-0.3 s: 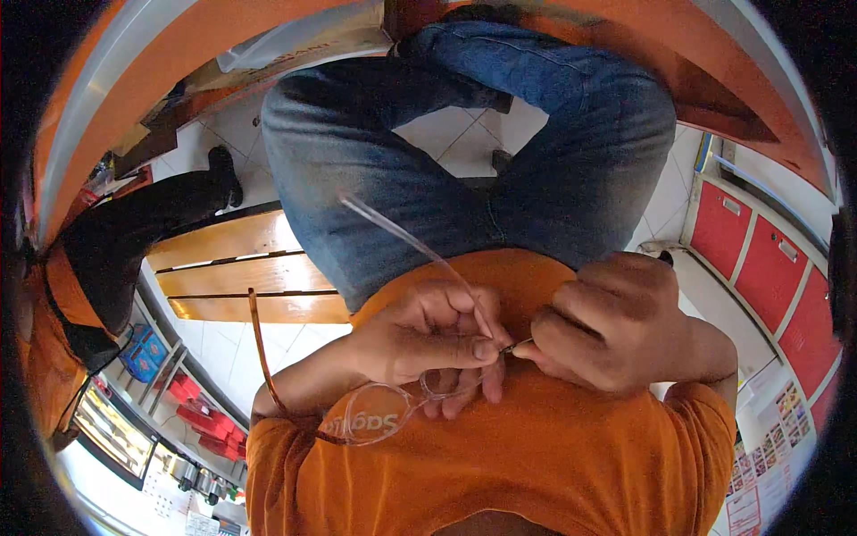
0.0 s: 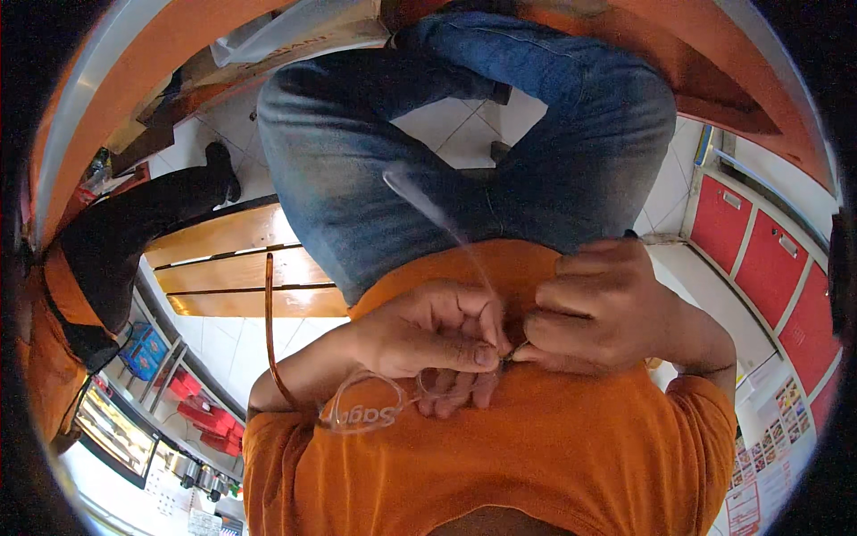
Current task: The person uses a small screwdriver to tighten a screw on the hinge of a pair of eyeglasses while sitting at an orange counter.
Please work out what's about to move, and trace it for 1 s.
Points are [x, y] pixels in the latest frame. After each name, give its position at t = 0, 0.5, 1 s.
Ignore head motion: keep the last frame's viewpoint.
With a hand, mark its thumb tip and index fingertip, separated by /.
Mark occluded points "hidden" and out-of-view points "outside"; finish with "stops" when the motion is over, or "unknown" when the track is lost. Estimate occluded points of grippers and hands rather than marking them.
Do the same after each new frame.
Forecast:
clear-framed eyeglasses with one brown arm: [407, 395] [411, 389] [383, 350]
small metal screwdriver: [516, 354] [534, 338] [497, 296]
left hand: [496, 350]/[496, 356] [485, 330]/[502, 329] [454, 283]/[449, 252]
right hand: [527, 357]/[563, 336] [544, 340]/[557, 313] [520, 322]/[505, 284]

